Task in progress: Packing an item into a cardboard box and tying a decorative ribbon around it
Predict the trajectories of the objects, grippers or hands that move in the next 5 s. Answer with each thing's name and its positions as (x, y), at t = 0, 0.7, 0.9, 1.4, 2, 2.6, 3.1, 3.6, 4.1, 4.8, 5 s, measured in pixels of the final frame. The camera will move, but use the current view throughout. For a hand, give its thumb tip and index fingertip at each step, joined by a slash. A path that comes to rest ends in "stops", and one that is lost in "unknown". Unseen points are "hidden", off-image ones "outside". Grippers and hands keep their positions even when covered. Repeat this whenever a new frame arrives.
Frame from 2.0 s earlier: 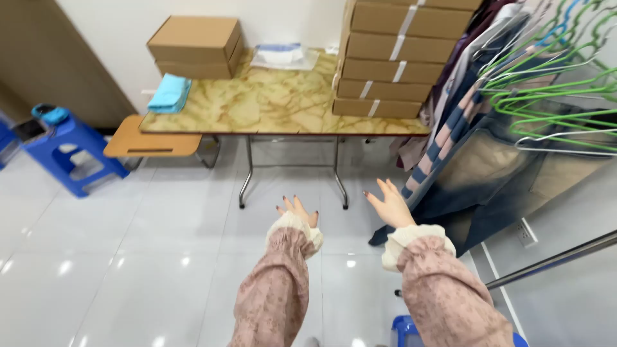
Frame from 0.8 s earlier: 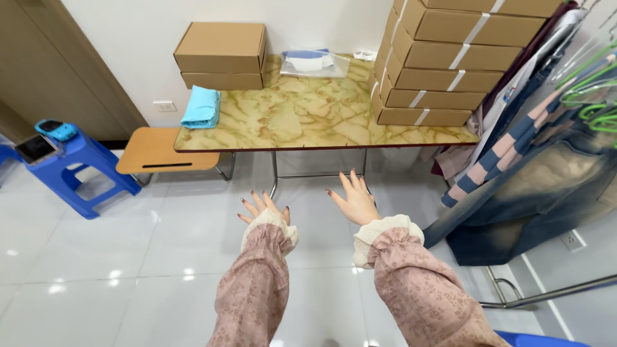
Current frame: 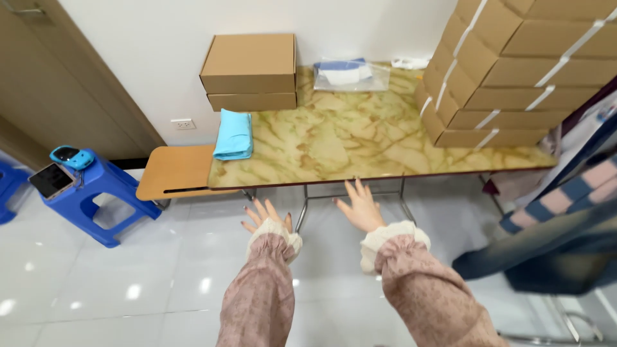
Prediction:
brown cardboard mailer box: (251, 62) (251, 62) (251, 62) (251, 62) (253, 55) (245, 46) (282, 64) (316, 124) (309, 127) stops
left hand: (287, 216)/(265, 202) (230, 149)/(214, 136) (225, 120)/(209, 112) (205, 63)/(187, 56) (223, 69)/(218, 74) (214, 48)/(209, 54) (246, 58)/(236, 65) (284, 130)/(271, 136) (272, 138)/(263, 147) (278, 155)/(268, 165) (275, 147)/(264, 158)
right hand: (336, 200)/(346, 182) (267, 135)/(284, 125) (268, 105)/(286, 95) (265, 48)/(285, 41) (268, 46)/(287, 45) (273, 47)/(283, 49) (326, 76)/(335, 76) (359, 118)/(369, 122) (346, 124)/(357, 127) (354, 124)/(369, 130) (353, 123)/(366, 129)

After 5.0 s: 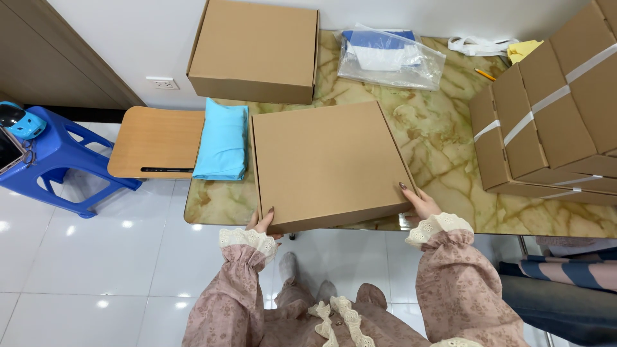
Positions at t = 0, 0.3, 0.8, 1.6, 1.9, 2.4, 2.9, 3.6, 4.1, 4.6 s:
brown cardboard mailer box: (329, 165) (328, 168) (327, 174) (323, 158) (323, 140) (316, 114) (314, 107) (308, 101) stops
clear zip bag with blue and white item: (389, 58) (389, 58) (389, 58) (389, 58) (389, 58) (389, 58) (389, 58) (389, 58) (389, 58) (399, 50)
left hand: (276, 207)/(260, 207) (278, 206)/(262, 206) (271, 210)/(250, 224) (244, 132)/(240, 141) (256, 116)/(195, 89) (245, 74)/(245, 83) (249, 70)/(246, 84) (297, 75)/(268, 67) (390, 72)/(376, 48) (398, 66)/(382, 46)
right hand: (396, 185)/(409, 185) (397, 188)/(412, 186) (390, 194)/(403, 196) (501, 85)/(469, 107) (431, 76)/(441, 55) (429, 26)/outside (400, 65)/(411, 49) (424, 61)/(423, 51) (436, 77)/(449, 79) (427, 61)/(430, 61)

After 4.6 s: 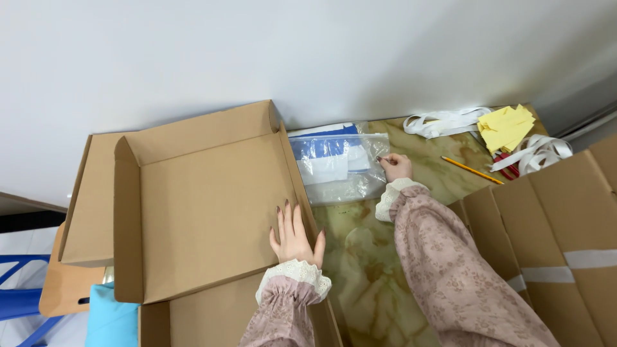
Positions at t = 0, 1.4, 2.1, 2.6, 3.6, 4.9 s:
clear zip bag with blue and white item: (337, 165) (397, 264) outside outside outside (247, 345)
left hand: (324, 232)/(298, 206) (320, 250)/(297, 226) (323, 288)/(325, 286) outside outside (116, 251)/(123, 259)
right hand: (378, 161)/(383, 161) (432, 242)/(436, 244) outside outside outside/(271, 322) (310, 183)/(314, 190)

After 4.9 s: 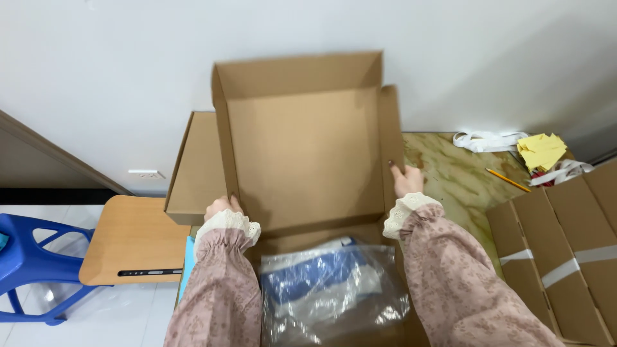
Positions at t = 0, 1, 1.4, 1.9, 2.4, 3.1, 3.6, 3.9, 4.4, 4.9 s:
brown cardboard mailer box: (313, 217) (337, 243) (342, 237) (356, 265) (364, 312) (346, 312) (347, 311) (350, 316) (368, 310) (363, 263)
left hand: (234, 198)/(232, 209) (264, 289)/(233, 259) (250, 219)/(246, 221) (252, 274)/(246, 285) outside/(227, 339) outside outside outside outside/(225, 325) (248, 296)/(235, 312)
right hand: (391, 166)/(391, 173) (442, 244)/(445, 228) (444, 192)/(451, 191) (459, 240)/(457, 239) (480, 345)/(497, 303) outside outside/(432, 318) outside/(431, 319) (549, 287)/(496, 263) (503, 251)/(508, 276)

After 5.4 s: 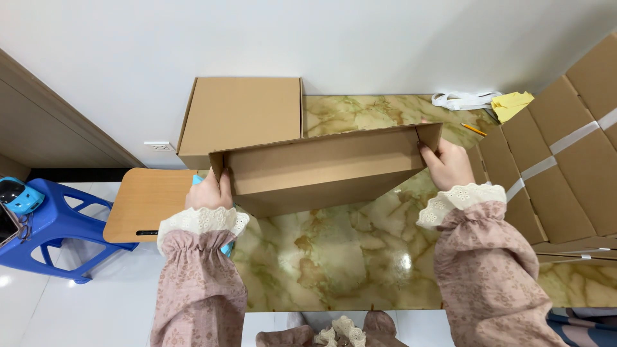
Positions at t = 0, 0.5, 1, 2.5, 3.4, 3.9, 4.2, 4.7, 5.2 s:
brown cardboard mailer box: (323, 172) (315, 163) (310, 156) (325, 227) (323, 223) (323, 219) (324, 220) (318, 221) (296, 207)
left hand: (228, 173)/(221, 175) (232, 167)/(222, 143) (275, 133)/(266, 114) (256, 251)/(247, 231) (286, 230)/(265, 210) (275, 239)/(248, 233) (274, 242)/(257, 243) (274, 239)/(257, 248) (274, 201)/(256, 208)
right hand: (422, 147)/(423, 152) (410, 134)/(395, 120) (311, 128)/(307, 114) (390, 243)/(408, 205) (357, 217)/(371, 195) (374, 226)/(397, 208) (380, 231)/(390, 228) (381, 228)/(397, 226) (376, 219)/(389, 215)

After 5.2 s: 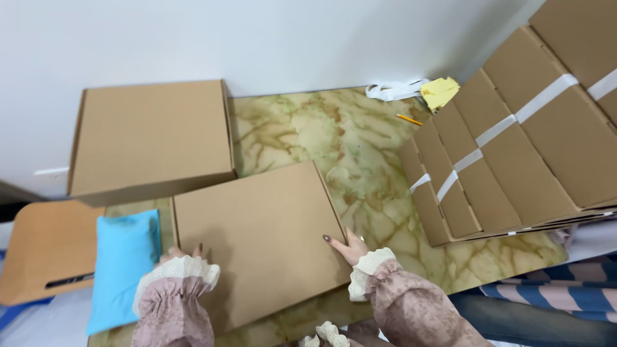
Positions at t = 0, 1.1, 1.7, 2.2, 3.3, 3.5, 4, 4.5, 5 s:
white ribbon: (395, 90) (394, 81) (392, 67) (354, 82) (343, 116) (339, 116) (323, 129) (318, 157) (327, 141)
left hand: (209, 238)/(188, 249) (312, 149)/(300, 142) (313, 150)/(302, 144) (333, 143)/(305, 113) (278, 157)/(276, 167) (255, 156)/(257, 166) (220, 157)/(221, 174) (264, 140)/(267, 149) (268, 150)/(264, 156)
right hand: (326, 238)/(340, 228) (363, 94)/(367, 89) (365, 64)/(368, 68) (329, 98)/(328, 96) (414, 59)/(417, 64) (412, 62)/(416, 70) (406, 78)/(406, 80) (349, 130)/(346, 114) (349, 112)/(349, 113)

